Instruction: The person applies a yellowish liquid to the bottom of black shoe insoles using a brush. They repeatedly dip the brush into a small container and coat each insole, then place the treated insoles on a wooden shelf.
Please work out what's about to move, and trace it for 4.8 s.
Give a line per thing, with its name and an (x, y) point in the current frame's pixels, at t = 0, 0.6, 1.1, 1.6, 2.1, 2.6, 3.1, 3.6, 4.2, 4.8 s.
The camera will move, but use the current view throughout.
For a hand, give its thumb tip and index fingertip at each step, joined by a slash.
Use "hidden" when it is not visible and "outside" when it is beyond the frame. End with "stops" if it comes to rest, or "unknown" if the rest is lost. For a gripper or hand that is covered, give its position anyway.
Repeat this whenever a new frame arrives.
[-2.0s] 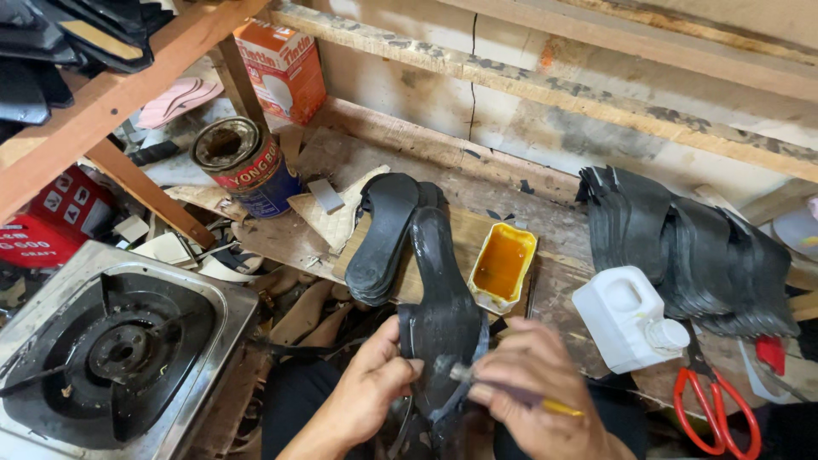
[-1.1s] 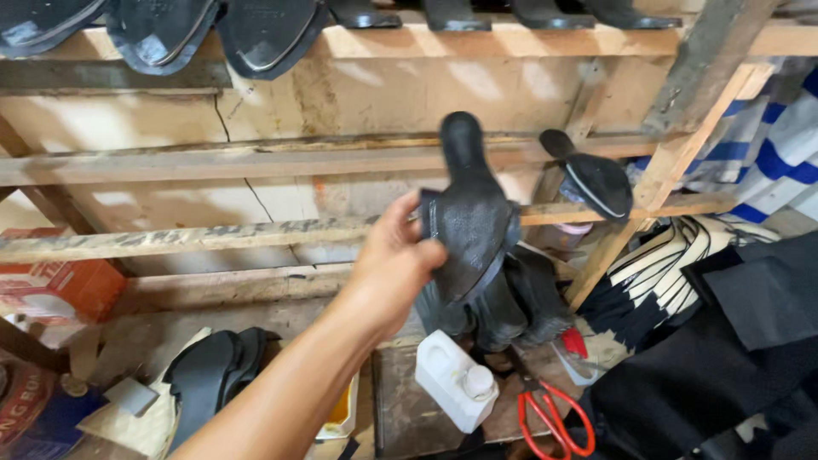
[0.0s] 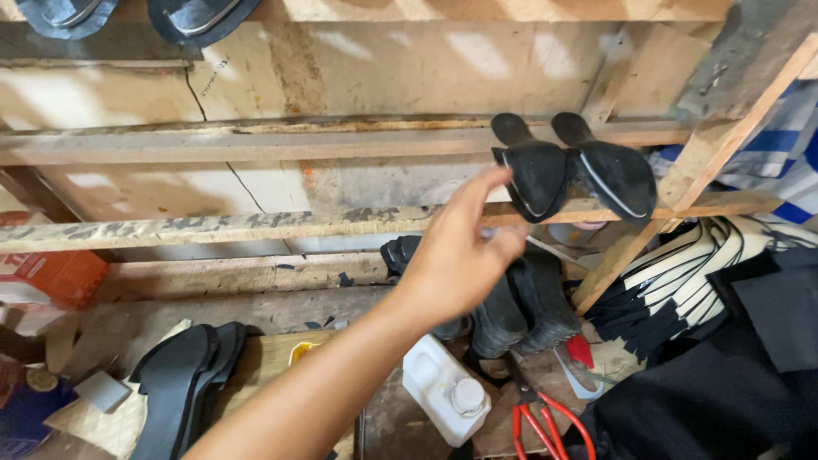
glue brush with purple and yellow handle: hidden outside outside outside outside outside outside outside outside (419, 431)
black insole with toe upper: (171, 390) (171, 390) (171, 390) (171, 390) (171, 390) (171, 390) (171, 390) (171, 390) (197, 393) (221, 432)
left hand: (520, 231)/(505, 171) (232, 395)/(220, 367) outside outside outside outside/(237, 458) (243, 455)/outside outside (233, 383)/(188, 358) (246, 426)/outside
right hand: (441, 392)/(452, 388) outside outside outside outside outside outside outside outside (401, 445)/(400, 405)

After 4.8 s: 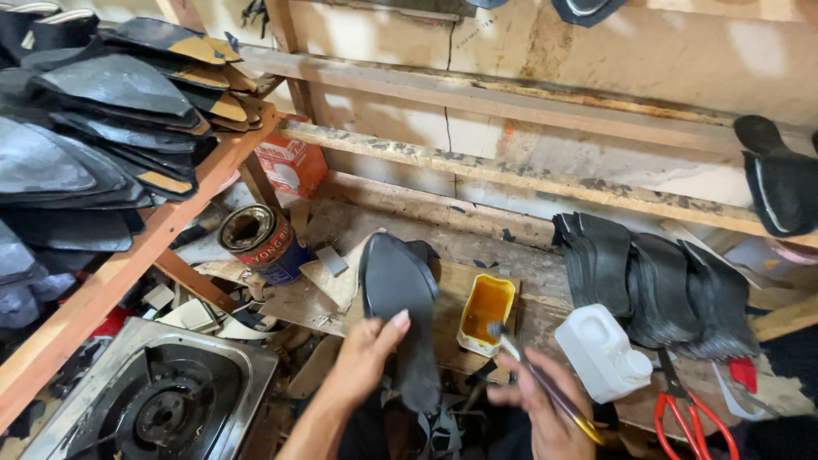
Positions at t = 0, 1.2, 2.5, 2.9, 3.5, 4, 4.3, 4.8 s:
glue brush with purple and yellow handle: (543, 381) (545, 311) (537, 310) (521, 328) (511, 347) (592, 280) (513, 295) (535, 301)
black insole with toe upper: (404, 317) (425, 383) (417, 348) (442, 337) (436, 328) (340, 266) (383, 287) (399, 305)
left hand: (411, 321)/(394, 347) (415, 385)/(421, 358) (411, 355)/(422, 336) (434, 346)/(440, 322) (428, 331)/(434, 312) (356, 291)/(353, 281) (394, 321)/(393, 309) (409, 348)/(412, 329)
right hand: (527, 385)/(529, 355) (519, 317)/(519, 297) (521, 318)/(517, 317) (492, 338)/(498, 327) (488, 357)/(489, 350) (548, 292)/(560, 291) (497, 307)/(507, 304) (517, 322)/(525, 318)

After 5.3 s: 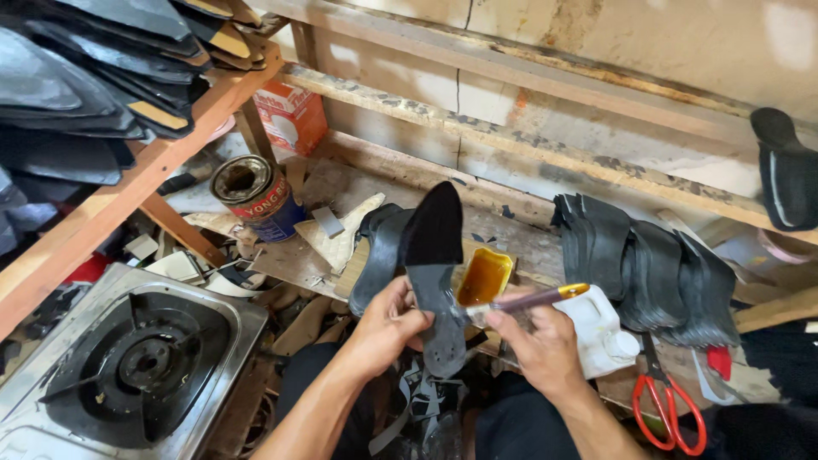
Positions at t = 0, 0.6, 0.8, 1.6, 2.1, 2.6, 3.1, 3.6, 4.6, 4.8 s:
glue brush with purple and yellow handle: (521, 302) (512, 314) (514, 338) (538, 312) (547, 264) (516, 269) (524, 272) (538, 262) (521, 324) (548, 301)
black insole with toe upper: (433, 275) (421, 254) (405, 245) (400, 279) (445, 333) (405, 326) (410, 336) (441, 351) (446, 340) (447, 355)
left hand: (428, 315)/(435, 290) (426, 293)/(426, 274) (418, 282)/(416, 263) (437, 313)/(424, 287) (388, 337)/(408, 324) (397, 360)/(397, 330) (398, 364)/(398, 339) (425, 379)/(425, 350) (430, 371)/(432, 343) (427, 388)/(428, 360)
right hand: (491, 317)/(495, 303) (488, 325)/(494, 312) (483, 340)/(494, 325) (513, 323)/(532, 286) (514, 301)/(537, 238) (500, 280)/(501, 273) (508, 289)/(513, 286) (507, 274)/(512, 263) (494, 334)/(502, 320) (514, 308)/(525, 296)

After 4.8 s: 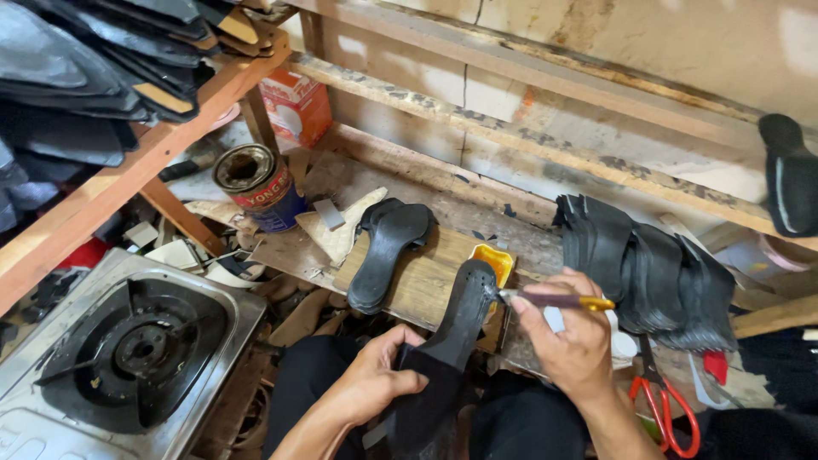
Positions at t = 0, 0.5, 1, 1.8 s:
glue brush with purple and yellow handle: (548, 300) (570, 278) (506, 275) (490, 275)
black insole with toe upper: (445, 351) (434, 354) (446, 306) (423, 342)
left hand: (424, 383)/(425, 355) (387, 345)/(398, 325) (397, 318)/(395, 279) (414, 329)/(418, 313)
right hand: (514, 306)/(525, 294) (536, 281)/(542, 265) (469, 303)/(482, 247) (480, 282)/(491, 278)

